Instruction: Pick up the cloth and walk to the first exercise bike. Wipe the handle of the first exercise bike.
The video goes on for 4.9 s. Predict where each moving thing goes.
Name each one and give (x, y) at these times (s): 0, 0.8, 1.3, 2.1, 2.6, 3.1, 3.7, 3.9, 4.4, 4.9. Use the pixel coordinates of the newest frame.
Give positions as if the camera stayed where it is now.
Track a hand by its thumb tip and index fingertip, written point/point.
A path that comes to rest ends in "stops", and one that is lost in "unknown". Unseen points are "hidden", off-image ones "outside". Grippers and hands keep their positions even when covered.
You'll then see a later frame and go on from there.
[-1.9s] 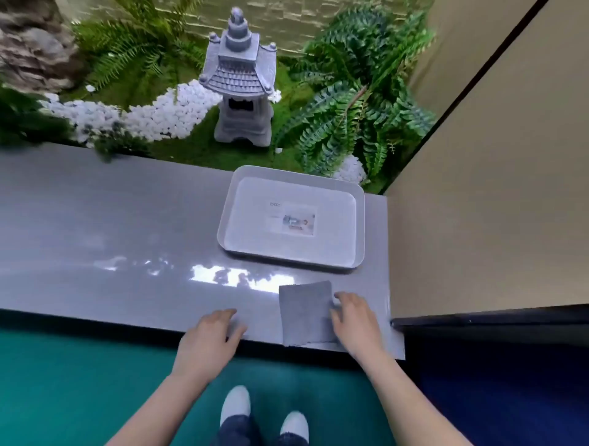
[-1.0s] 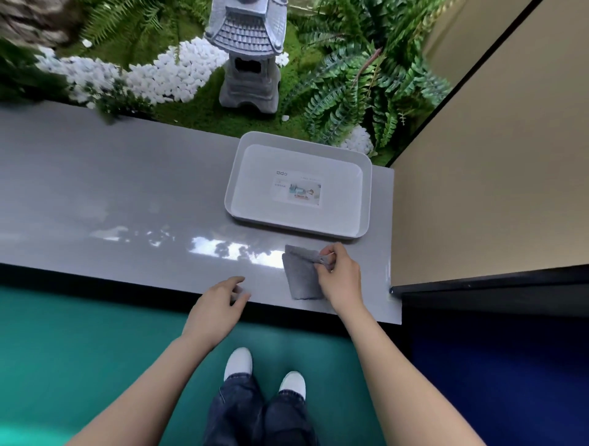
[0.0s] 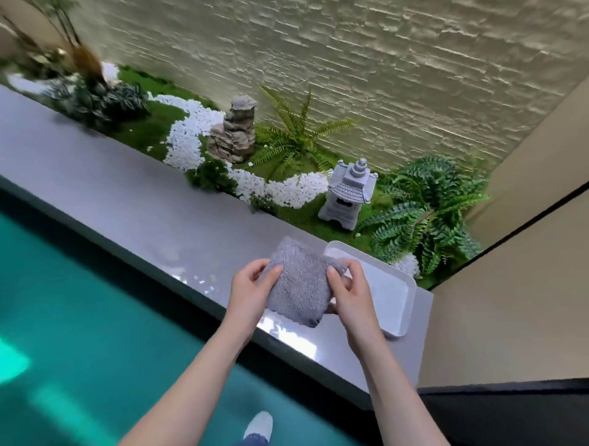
grey cloth: (301, 281) outside outside hidden hidden hidden hidden hidden hidden hidden
left hand: (280, 267)/(282, 268) outside outside unknown
right hand: (327, 267)/(327, 268) outside outside unknown

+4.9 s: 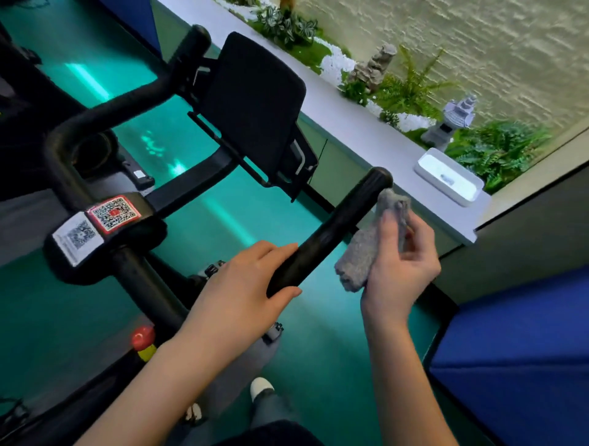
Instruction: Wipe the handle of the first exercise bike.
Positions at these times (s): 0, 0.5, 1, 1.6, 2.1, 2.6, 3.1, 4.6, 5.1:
grey cloth: (370, 239) (347, 259) (383, 236) (322, 213) (301, 280) (336, 288) (290, 307) (278, 270) (264, 261)
left hand: (304, 286)/(302, 240) (290, 296)/(297, 247) (290, 297)/(294, 250) (286, 300)/(289, 256) (274, 308)/(280, 266) (263, 315)/(274, 271) (262, 315)/(274, 272) (177, 342)/(190, 300) (176, 341)/(187, 307)
right hand: (386, 214)/(388, 210) (365, 227)/(364, 223) (386, 202)/(391, 194) (315, 204)/(314, 211) (292, 253)/(290, 242) (352, 258)/(358, 255) (306, 270)/(302, 276) (257, 258)/(262, 257) (242, 272)/(252, 265)

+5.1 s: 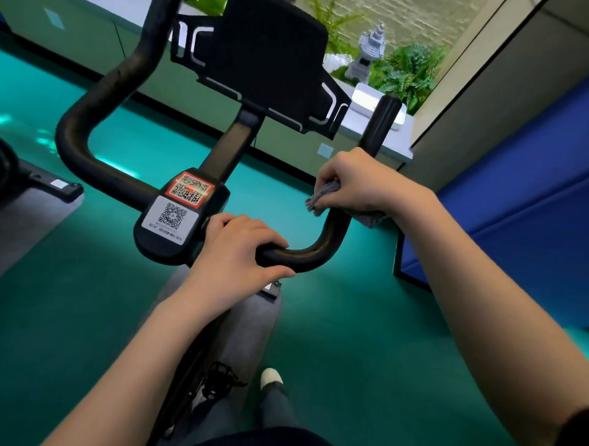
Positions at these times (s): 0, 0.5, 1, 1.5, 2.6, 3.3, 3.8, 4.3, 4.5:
grey cloth: (329, 193) (306, 231) (335, 239) (343, 263) (328, 269) (254, 240) (226, 241) (314, 274) (279, 285)
left hand: (298, 269)/(290, 245) (293, 269)/(285, 244) (287, 274)/(282, 245) (288, 272)/(283, 247) (234, 260)/(238, 222) (207, 254)/(210, 203) (199, 256)/(203, 197) (210, 255)/(207, 198) (214, 252)/(208, 197)
right hand: (314, 208)/(319, 200) (293, 241)/(300, 236) (324, 227)/(327, 219) (360, 240)/(366, 239) (326, 254)/(336, 251) (243, 228)/(248, 223) (211, 228)/(214, 222) (312, 262)/(319, 259) (280, 272)/(289, 267)

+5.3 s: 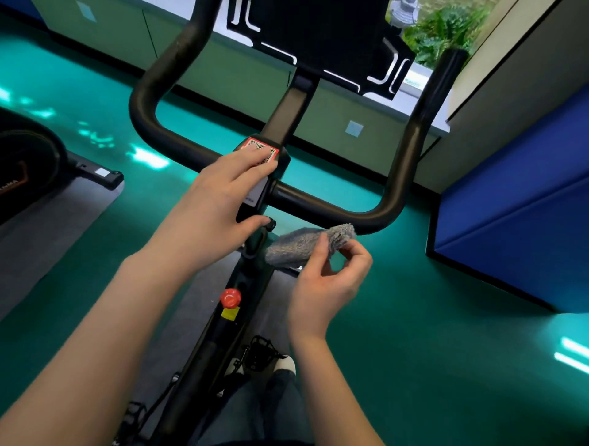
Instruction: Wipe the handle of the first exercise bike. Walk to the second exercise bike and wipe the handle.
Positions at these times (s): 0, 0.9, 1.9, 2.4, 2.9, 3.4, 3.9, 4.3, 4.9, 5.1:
grey cloth: (308, 245) (284, 255) (259, 247) (380, 194) (307, 177) (372, 207) (417, 308) (521, 405) outside outside
left hand: (267, 223)/(273, 162) (260, 215)/(271, 166) (264, 212)/(273, 162) (281, 217)/(274, 168) (280, 210)/(273, 166) (276, 213)/(272, 167) (343, 260)/(347, 220) (439, 356)/(437, 315) (527, 403)/(508, 362) (471, 360)/(452, 334)
right hand: (326, 238)/(339, 243) (291, 243)/(293, 240) (274, 222)/(283, 216) (376, 193)/(378, 182) (307, 176)/(300, 171) (363, 206)/(361, 195) (421, 284)/(426, 278) (519, 378)/(531, 376) outside outside

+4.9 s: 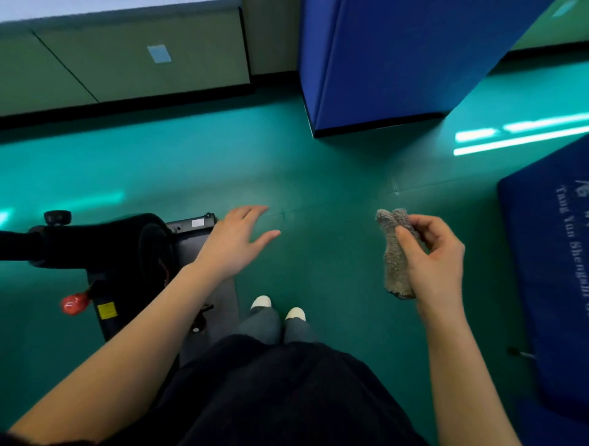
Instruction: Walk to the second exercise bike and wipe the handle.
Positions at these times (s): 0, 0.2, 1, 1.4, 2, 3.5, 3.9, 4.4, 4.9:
grey cloth: (396, 253) (367, 219) (275, 38) outside outside outside outside outside outside
left hand: (276, 232)/(265, 206) (252, 223)/(242, 209) (213, 100)/(195, 88) (233, 22)/(212, 13) outside outside outside outside outside
right hand: (397, 228)/(400, 221) (366, 198)/(368, 189) (266, 25)/(264, 15) outside outside outside outside outside outside

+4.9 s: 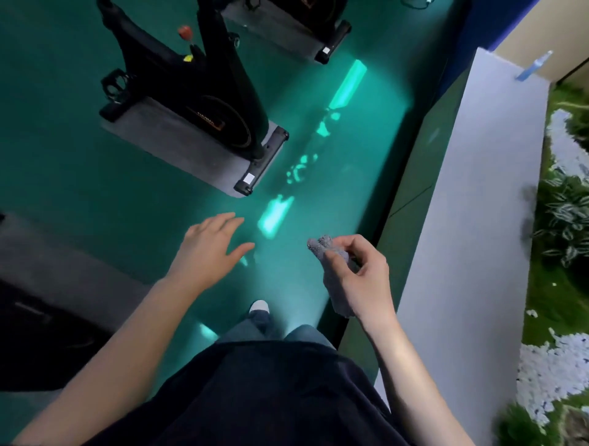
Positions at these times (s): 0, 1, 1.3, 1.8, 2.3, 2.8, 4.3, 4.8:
grey cloth: (334, 273) (214, 75) (118, 69) outside outside outside outside hidden
left hand: (251, 242)/(239, 216) (160, 155)/(132, 157) (81, 163)/(50, 168) outside outside outside outside outside
right hand: (329, 250)/(329, 250) (195, 67)/(194, 60) (100, 66)/(92, 57) outside outside outside outside unknown

